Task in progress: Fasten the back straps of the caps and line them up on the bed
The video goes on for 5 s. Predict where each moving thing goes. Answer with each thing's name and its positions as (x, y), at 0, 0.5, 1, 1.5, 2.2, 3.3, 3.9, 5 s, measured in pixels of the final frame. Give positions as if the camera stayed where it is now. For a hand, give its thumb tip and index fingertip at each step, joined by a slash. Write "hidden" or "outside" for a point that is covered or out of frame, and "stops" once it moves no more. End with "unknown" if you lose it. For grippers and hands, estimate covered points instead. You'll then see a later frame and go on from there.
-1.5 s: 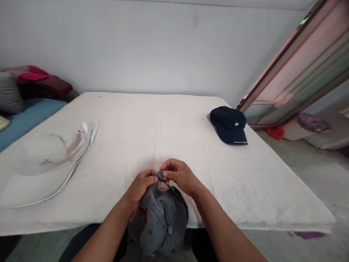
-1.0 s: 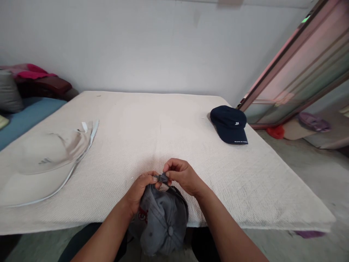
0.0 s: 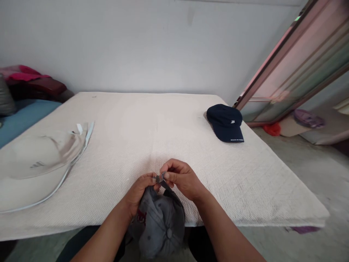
left hand: (158, 180)/(158, 182) (158, 182)/(156, 183) (160, 183)/(158, 182) (161, 180)/(159, 180) (162, 183)/(159, 181) (159, 182)/(158, 182) (159, 183)/(156, 186) (158, 189)/(154, 190)
right hand: (165, 174)/(164, 172) (161, 179)/(162, 178) (162, 181)/(161, 179) (162, 178)/(162, 176) (161, 179)/(162, 178) (159, 178)/(160, 177) (161, 180)/(156, 179) (161, 191)/(157, 184)

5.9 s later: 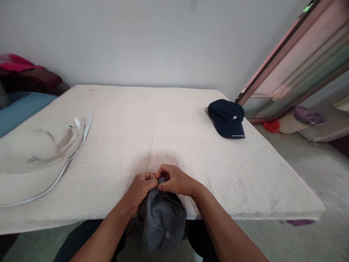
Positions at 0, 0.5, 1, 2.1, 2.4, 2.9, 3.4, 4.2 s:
grey baseball cap with lettering: (163, 221) (164, 220) (164, 218) (157, 207) (165, 203) (176, 199) (137, 170) (174, 115)
right hand: (162, 187)/(158, 179) (162, 185)/(160, 176) (162, 182)/(162, 174) (167, 168)/(165, 171) (184, 150)/(181, 149) (191, 145)/(189, 143) (172, 163)/(164, 167) (197, 119)/(195, 112)

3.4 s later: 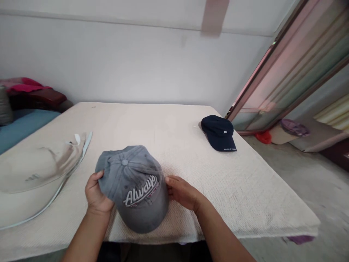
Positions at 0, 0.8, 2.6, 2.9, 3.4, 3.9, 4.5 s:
grey baseball cap with lettering: (134, 186) (169, 132) (191, 133) stops
beige baseball cap: (32, 178) (32, 178) (32, 178) (26, 179) (104, 147) (156, 177) (151, 208)
left hand: (104, 172)/(107, 162) (121, 169)/(127, 167) (1, 229)/outside (6, 214)/outside (104, 173)/(100, 164) (127, 177)/(143, 176) (139, 189)/(141, 187)
right hand: (167, 178)/(160, 182) (189, 136)/(187, 130) (172, 170)/(171, 169) (171, 170)/(171, 169) (160, 161)/(155, 166) (176, 160)/(174, 158) (177, 173)/(169, 167)

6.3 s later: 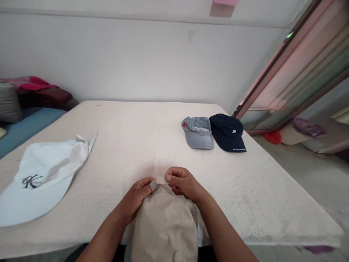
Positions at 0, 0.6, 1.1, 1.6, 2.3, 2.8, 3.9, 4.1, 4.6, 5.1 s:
beige baseball cap: (165, 226) (165, 227) (165, 227) (165, 229) (165, 230) (164, 232) (165, 234) stops
left hand: (157, 185)/(160, 182) (158, 184)/(161, 182) (157, 184)/(160, 184) (158, 185)/(160, 186) (159, 186)/(161, 185) (157, 189)/(161, 190) (160, 191)/(163, 192) (160, 192)/(164, 190) (159, 192)/(163, 196) (162, 191)/(163, 195)
right hand: (167, 177)/(170, 182) (168, 178)/(171, 183) (168, 179)/(171, 183) (168, 178)/(172, 183) (168, 183)/(171, 185) (167, 188)/(167, 188) (167, 187)/(171, 189) (166, 189)/(170, 192) stops

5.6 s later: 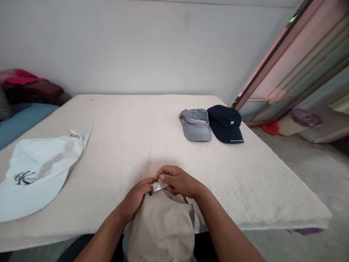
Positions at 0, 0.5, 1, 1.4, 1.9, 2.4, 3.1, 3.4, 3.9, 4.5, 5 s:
beige baseball cap: (161, 226) (160, 225) (160, 226) (161, 227) (161, 227) (161, 228) (160, 228) (159, 228) (149, 204) (152, 181) (141, 155)
left hand: (157, 184)/(165, 183) (155, 184)/(157, 181) (156, 184)/(155, 188) (160, 187)/(162, 188) (158, 188)/(158, 190) (158, 188)/(160, 188) (150, 179)/(155, 191) (157, 189)/(158, 193) (130, 161)/(139, 162) (129, 166)/(134, 164) (118, 162)/(123, 160)
right hand: (159, 178)/(157, 181) (166, 174)/(163, 183) (165, 182)/(168, 181) (160, 184)/(163, 184) (163, 186)/(165, 186) (163, 186)/(163, 184) (157, 188)/(159, 185) (156, 187)/(157, 185) (166, 177)/(162, 175) (179, 154)/(174, 159) (168, 154)/(164, 150)

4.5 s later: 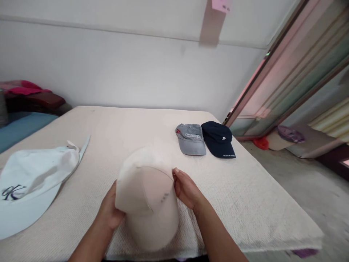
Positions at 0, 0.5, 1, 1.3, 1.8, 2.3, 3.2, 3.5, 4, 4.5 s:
beige baseball cap: (147, 196) (138, 168) (164, 134) stops
white cap with CK logo: (30, 186) (30, 186) (30, 186) (30, 186) (30, 186) (23, 187) (157, 179) (145, 203) (150, 226) (156, 226)
left hand: (126, 179)/(131, 178) (114, 175)/(120, 173) (126, 177)/(129, 177) (120, 179)/(121, 178) (9, 241)/(5, 241) outside (146, 209)/(150, 200) (120, 177)/(127, 174) (125, 218)/(132, 200) (148, 197)/(152, 189)
right hand: (175, 169)/(170, 174) (165, 168)/(161, 164) (172, 140)/(175, 141) (169, 160)/(173, 157) (162, 179)/(162, 178) (162, 179)/(162, 177) (178, 170)/(173, 160) (170, 212)/(159, 192) (187, 197)/(179, 188) (172, 183)/(173, 184)

